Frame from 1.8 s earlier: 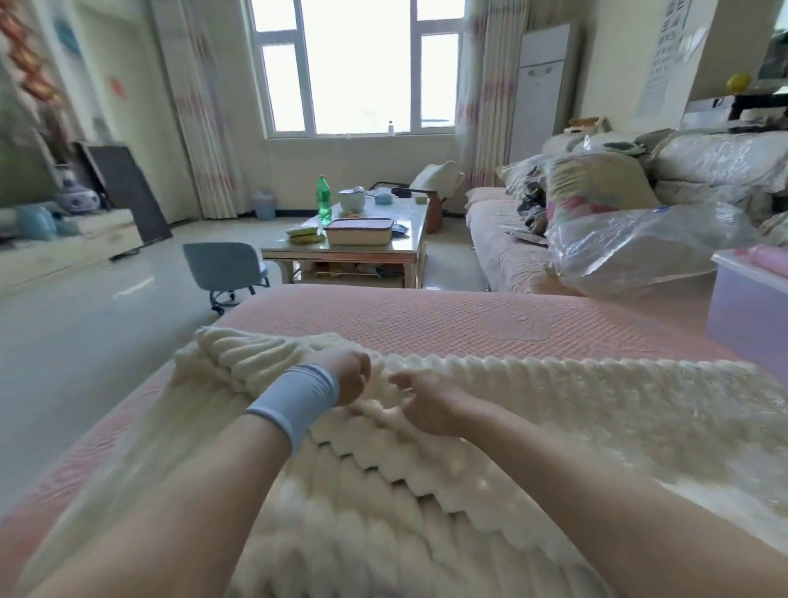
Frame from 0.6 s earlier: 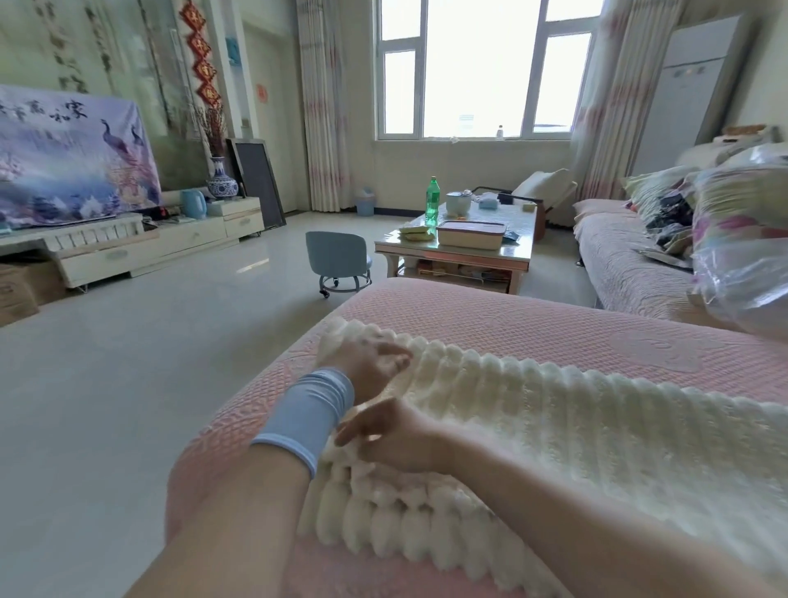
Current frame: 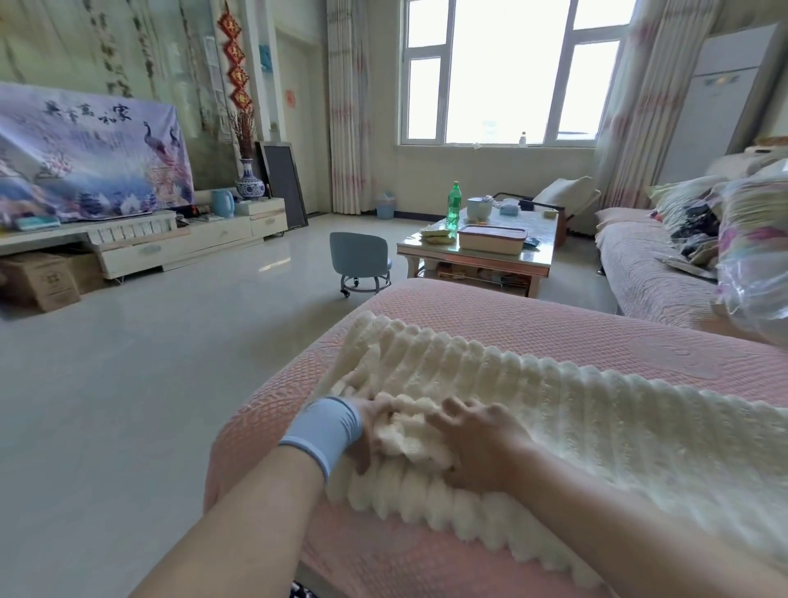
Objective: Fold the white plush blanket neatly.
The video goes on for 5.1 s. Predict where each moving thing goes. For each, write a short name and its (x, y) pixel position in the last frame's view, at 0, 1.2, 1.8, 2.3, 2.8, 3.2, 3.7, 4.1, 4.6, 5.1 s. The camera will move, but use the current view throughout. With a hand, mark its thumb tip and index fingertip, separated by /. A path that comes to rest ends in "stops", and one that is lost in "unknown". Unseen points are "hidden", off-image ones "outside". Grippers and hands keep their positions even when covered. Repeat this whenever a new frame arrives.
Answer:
white ribbed plush blanket: (554, 444) (574, 450) (541, 443) (514, 384) (551, 411) (596, 426) (686, 449) (641, 388) (668, 399) (653, 407)
left hand: (364, 468)/(393, 412) (313, 355)/(342, 346) (402, 345)/(426, 329) (403, 274)/(408, 268) (447, 333)/(444, 316) (671, 352)/(670, 343) (752, 408)/(740, 402) outside outside outside
right hand: (440, 461)/(427, 412) (472, 421)/(457, 364) (512, 354)/(490, 334) (503, 295)/(493, 285) (518, 348)/(513, 331) (784, 397)/(752, 373) outside outside outside outside

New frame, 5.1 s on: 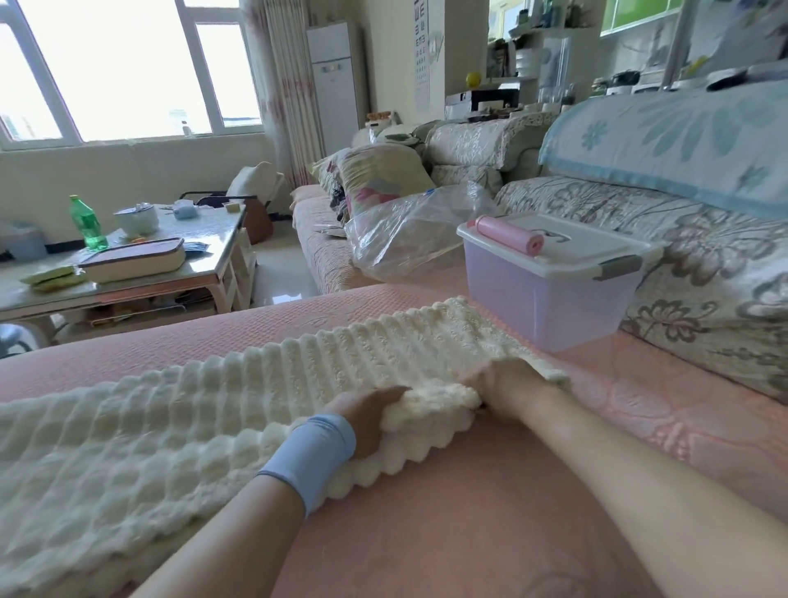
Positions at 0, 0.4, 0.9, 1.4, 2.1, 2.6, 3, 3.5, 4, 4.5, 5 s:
white ribbed plush blanket: (234, 432) (273, 415) (270, 405) (144, 451) (209, 422) (200, 434) (152, 452) (131, 470) (178, 456) (156, 464) (120, 495)
left hand: (378, 427)/(390, 392) (418, 372)/(417, 369) (422, 364)/(414, 334) (317, 363)/(330, 352) (327, 356)/(312, 328) (313, 364)/(307, 342) (331, 413)/(297, 364) (277, 423)/(271, 431) (316, 413)/(301, 390) (327, 438)/(307, 408) (180, 357)/(191, 337)
right hand: (484, 397)/(460, 393) (507, 378)/(509, 354) (482, 369)/(489, 347) (340, 375)/(329, 365) (340, 346)/(339, 350) (327, 353)/(334, 329) (326, 367)/(327, 332) (301, 420)/(296, 392) (324, 406)/(329, 376) (351, 396)/(379, 363) (219, 380)/(223, 359)

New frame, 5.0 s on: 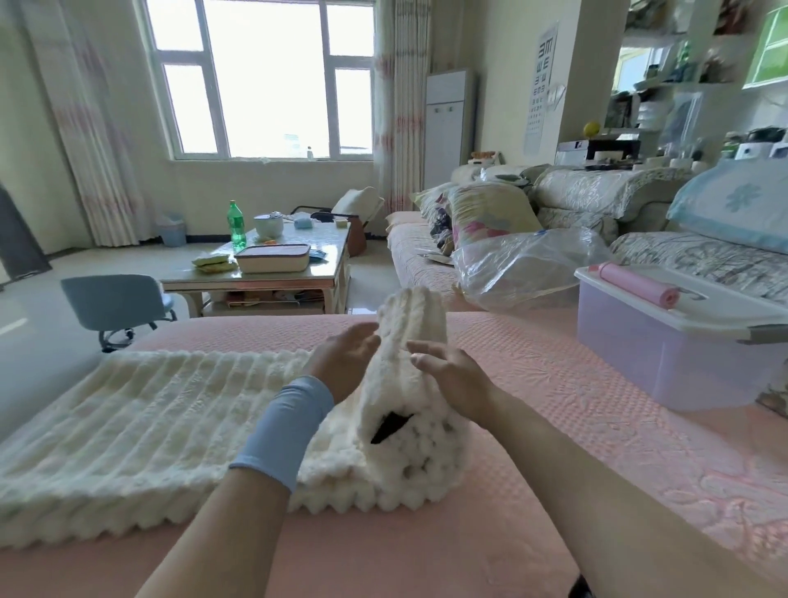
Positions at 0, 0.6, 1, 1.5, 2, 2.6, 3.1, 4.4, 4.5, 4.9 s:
white ribbed plush blanket: (326, 432) (266, 436) (265, 414) (330, 410) (366, 430) (366, 426) (356, 443) (275, 429) (257, 430) (215, 422)
left hand: (378, 338)/(380, 325) (294, 363)/(279, 365) (318, 390)/(310, 370) (419, 393)/(403, 365) (405, 350)/(405, 335) (389, 356)/(383, 337) (395, 375)/(377, 358) (284, 360)/(299, 339) (279, 354)/(290, 337) (202, 354)/(210, 346)
right hand: (411, 360)/(401, 346) (310, 398)/(316, 380) (342, 393)/(369, 367) (457, 371)/(455, 344) (414, 401)/(415, 376) (394, 362)/(399, 339) (398, 377)/(407, 353) (307, 369)/(305, 333) (284, 368)/(271, 335) (203, 378)/(211, 355)

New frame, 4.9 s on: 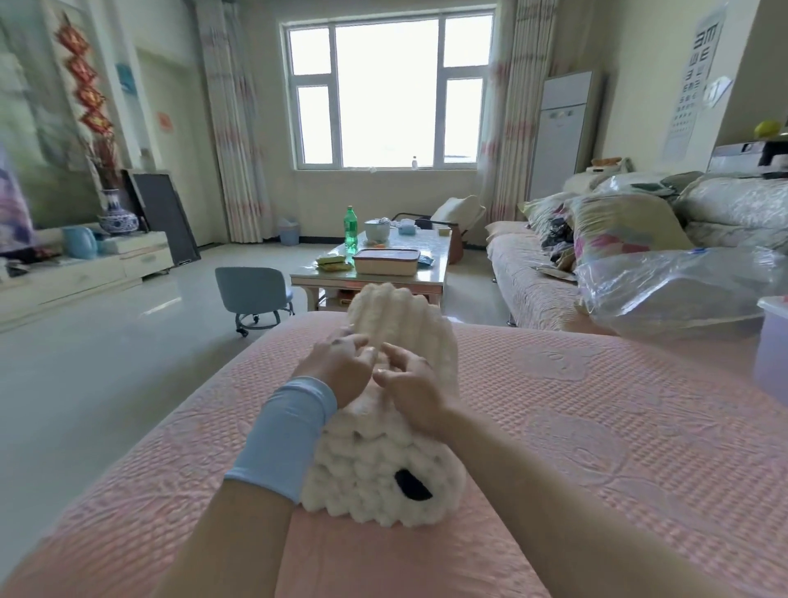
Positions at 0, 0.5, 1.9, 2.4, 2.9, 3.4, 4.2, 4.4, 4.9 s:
white ribbed plush blanket: (376, 413) (365, 406) (517, 433) (533, 440) (525, 446) (527, 443) (544, 428) (547, 418) (575, 407)
left hand: (370, 347)/(371, 341) (356, 391)/(347, 372) (492, 381)/(480, 379) (524, 366)/(503, 335) (511, 375)/(495, 351) (513, 416)/(496, 393) (443, 428)/(462, 404) (467, 426)/(459, 402) (577, 381)/(516, 358)
right hand: (372, 371)/(373, 349) (363, 487)/(376, 384) (545, 426)/(530, 404) (527, 360)/(525, 342) (520, 378)/(527, 352) (521, 425)/(513, 394) (493, 546)/(487, 451) (493, 480)/(512, 427) (559, 430)/(542, 383)

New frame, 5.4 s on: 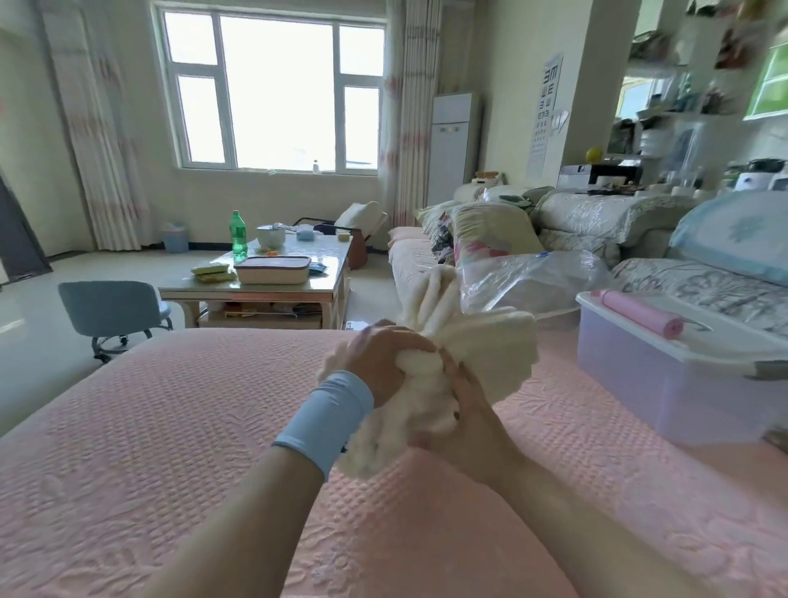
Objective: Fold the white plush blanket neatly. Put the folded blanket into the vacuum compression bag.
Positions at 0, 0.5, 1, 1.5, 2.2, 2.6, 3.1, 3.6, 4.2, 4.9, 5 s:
white ribbed plush blanket: (431, 370) (405, 421) (406, 420) (470, 391) (520, 428) (509, 430) (530, 420) stops
clear plastic vacuum bag: (532, 281) (532, 281) (532, 281) (532, 281) (532, 281) (532, 281) (532, 281) (526, 287) (496, 277) (416, 314) (414, 311)
left hand: (399, 364)/(433, 353) (404, 444)/(398, 420) (396, 502)/(403, 393) (423, 406)/(459, 367) (487, 386)/(476, 363) (478, 392)/(460, 366) (485, 297)/(485, 297) (460, 317)/(465, 302) (443, 296)/(449, 261) (411, 291)/(408, 292) (406, 310)/(399, 286)
right hand: (409, 435)/(441, 352) (433, 451)/(423, 361) (468, 451)/(435, 384) (536, 417)/(520, 396) (535, 410)/(538, 368) (539, 413)/(539, 386) (511, 310)/(507, 293) (480, 313)/(495, 304) (483, 283)/(474, 276) (435, 295)/(425, 301) (423, 299)/(418, 300)

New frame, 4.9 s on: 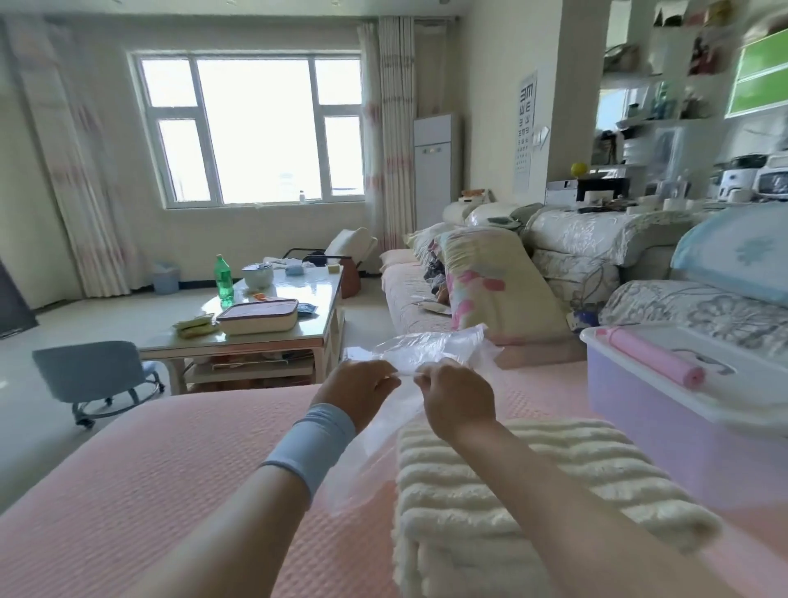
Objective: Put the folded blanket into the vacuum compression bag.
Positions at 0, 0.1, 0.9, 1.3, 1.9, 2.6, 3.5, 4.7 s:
clear plastic vacuum bag: (406, 388) (403, 387) (340, 424) (254, 448) (239, 516) (300, 405) (367, 386) (237, 481)
left hand: (397, 374)/(393, 371) (391, 402)/(382, 371) (226, 480)/(235, 467) (219, 436)/(233, 411) (308, 543)/(301, 476) (271, 425)/(274, 395) (411, 486)/(342, 415) outside/(175, 527)
right hand: (424, 373)/(415, 378) (410, 383)/(406, 381) (270, 494)/(295, 438) (202, 566)/(199, 525) (315, 484)/(333, 464) (387, 473)/(383, 457) (487, 469)/(459, 414) outside/(296, 548)

